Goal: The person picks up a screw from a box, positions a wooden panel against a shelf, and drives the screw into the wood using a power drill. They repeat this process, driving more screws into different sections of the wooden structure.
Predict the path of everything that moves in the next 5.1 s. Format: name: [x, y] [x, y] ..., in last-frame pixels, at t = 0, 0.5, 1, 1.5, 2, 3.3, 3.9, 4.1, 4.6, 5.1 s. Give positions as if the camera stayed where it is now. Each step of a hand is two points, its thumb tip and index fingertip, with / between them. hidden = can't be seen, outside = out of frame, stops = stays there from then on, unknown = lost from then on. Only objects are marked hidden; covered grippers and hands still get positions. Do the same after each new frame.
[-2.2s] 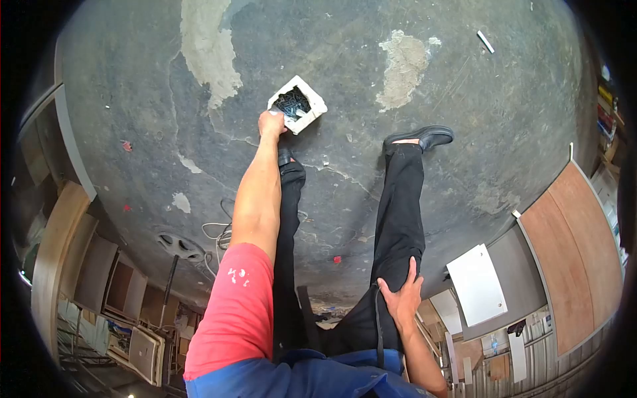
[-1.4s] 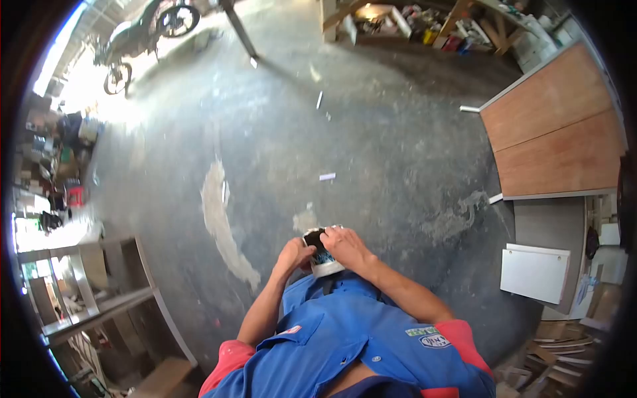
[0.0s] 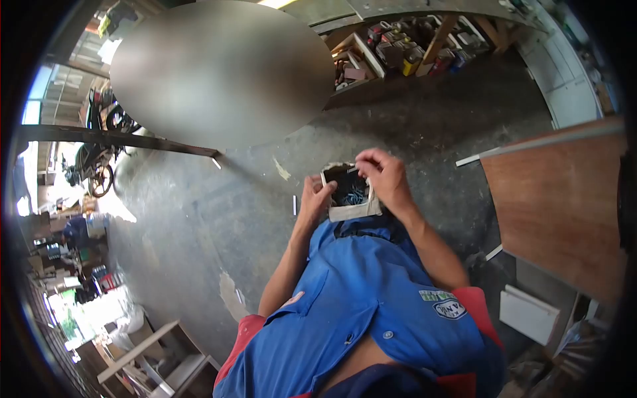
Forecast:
small cardboard box of screws: [350, 192] [315, 69] [334, 40] [363, 83] [329, 200] [154, 323] [123, 314] [115, 316] [109, 324] [107, 331]
teal cordless drill: outside outside outside outside outside [138, 299] [111, 303] [110, 310] [105, 316] [108, 327]
thin metal screw: [353, 169] [339, 55] hidden hidden hidden hidden hidden hidden hidden hidden
left hand: [334, 180]/[326, 176] [300, 52]/[316, 58] [310, 26]/[318, 32] [332, 112]/[337, 106] [305, 228]/[308, 213] [164, 326]/[164, 323] [131, 316]/[132, 314] [128, 316]/[130, 314] [117, 324]/[118, 322] [109, 333]/[110, 332]
right hand: [359, 161]/[359, 158] [340, 44]/[341, 44] [330, 0]/outside outside [316, 8]/[311, 7] [142, 299]/[143, 293] [114, 305]/[115, 299] [113, 312]/[114, 308] [108, 316]/[108, 314] [108, 325]/[109, 326]

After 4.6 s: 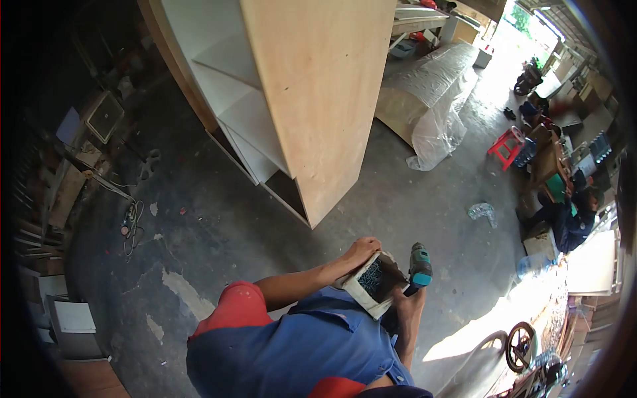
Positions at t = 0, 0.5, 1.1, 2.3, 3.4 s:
small cardboard box of screws: [375, 283] [440, 156] [416, 81] [305, 45] hidden
teal cordless drill: [419, 270] [458, 133] [425, 64] [320, 18] [254, 18]
black screw: hidden [419, 154] hidden hidden [245, 19]
left hand: [378, 243]/[378, 249] [428, 154]/[428, 156] [405, 96]/[405, 98] [304, 39]/[303, 41] [245, 18]/[244, 20]
right hand: [398, 284]/[412, 272] [446, 165]/[447, 157] [421, 89]/[422, 89] [326, 35]/[322, 34] [256, 27]/[261, 28]

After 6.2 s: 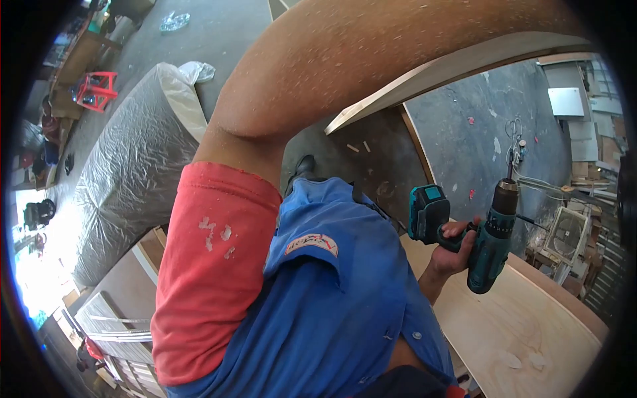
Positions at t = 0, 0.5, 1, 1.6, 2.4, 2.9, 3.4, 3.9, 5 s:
teal cordless drill: hidden hidden [476, 227] [425, 178] [350, 170] stops
tall plywood panel: hidden hidden [450, 67] [340, 58] [340, 58] [359, 119] [382, 122] [376, 113] [362, 117]
black screw: hidden hidden [488, 150] [427, 137] [339, 146] stops

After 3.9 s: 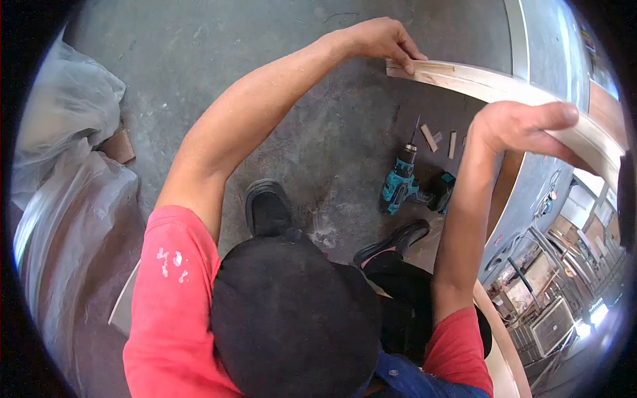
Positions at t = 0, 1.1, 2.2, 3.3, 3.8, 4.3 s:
teal cordless drill: [405, 185] [405, 185] [406, 188] [393, 179] [388, 169] [389, 166]
tall plywood panel: [503, 95] [477, 84] [449, 62] outside outside outside
black screw: [418, 120] [418, 120] [418, 120] [406, 83] [403, 68] [401, 66]
left hand: [413, 68]/[420, 58] [406, 77]/[422, 58] [464, 93]/[463, 74] [455, 90]/[454, 73] stops
right hand: [569, 103]/[598, 172] [549, 139]/[552, 96] [441, 202]/[441, 182] [414, 189]/[402, 196] [410, 177]/[399, 176] [411, 175]/[399, 171]

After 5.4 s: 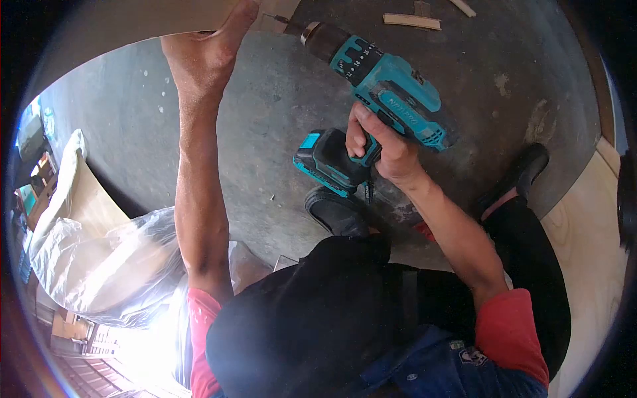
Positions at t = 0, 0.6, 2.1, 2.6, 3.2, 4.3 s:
teal cordless drill: [383, 95] [376, 86] [465, 78] [459, 77] [459, 77] hidden
left hand: outside outside [260, 13]/[242, 9] unknown
right hand: [360, 108]/[354, 118] [353, 100]/[346, 106] [437, 77]/[430, 59] [432, 82]/[425, 71] [452, 105]/[439, 84] unknown

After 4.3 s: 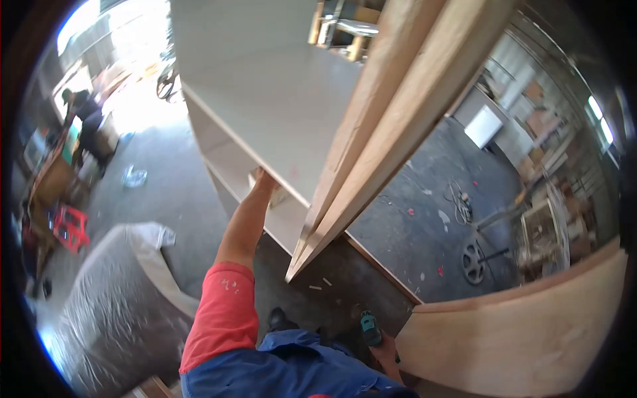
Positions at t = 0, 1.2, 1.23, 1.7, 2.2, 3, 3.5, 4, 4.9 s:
teal cordless drill: [370, 329] [355, 348] [358, 344] [358, 341] [359, 343] [410, 322] [390, 194] [383, 201] [388, 211]
tall plywood panel: [408, 124] [408, 124] [408, 124] [408, 124] [408, 124] [380, 173] [398, 125] [416, 129] [435, 144]
black screw: hidden [266, 189] [274, 196] [297, 251] [316, 263] [445, 222] hidden hidden hidden
left hand: [292, 158]/[291, 154] [269, 190]/[273, 187] [269, 200]/[273, 197] [291, 252]/[302, 245] [312, 263]/[321, 257] [347, 204]/[340, 178] [342, 201]/[341, 174] [338, 197]/[335, 156] [336, 200]/[341, 162]
right hand: [366, 339]/[372, 331] [344, 352]/[354, 345] [346, 351]/[356, 344] [339, 347]/[353, 326] [336, 347]/[349, 331] [377, 314]/[389, 297] [341, 190]/[385, 188] [333, 186]/[354, 177] [331, 193]/[354, 181]

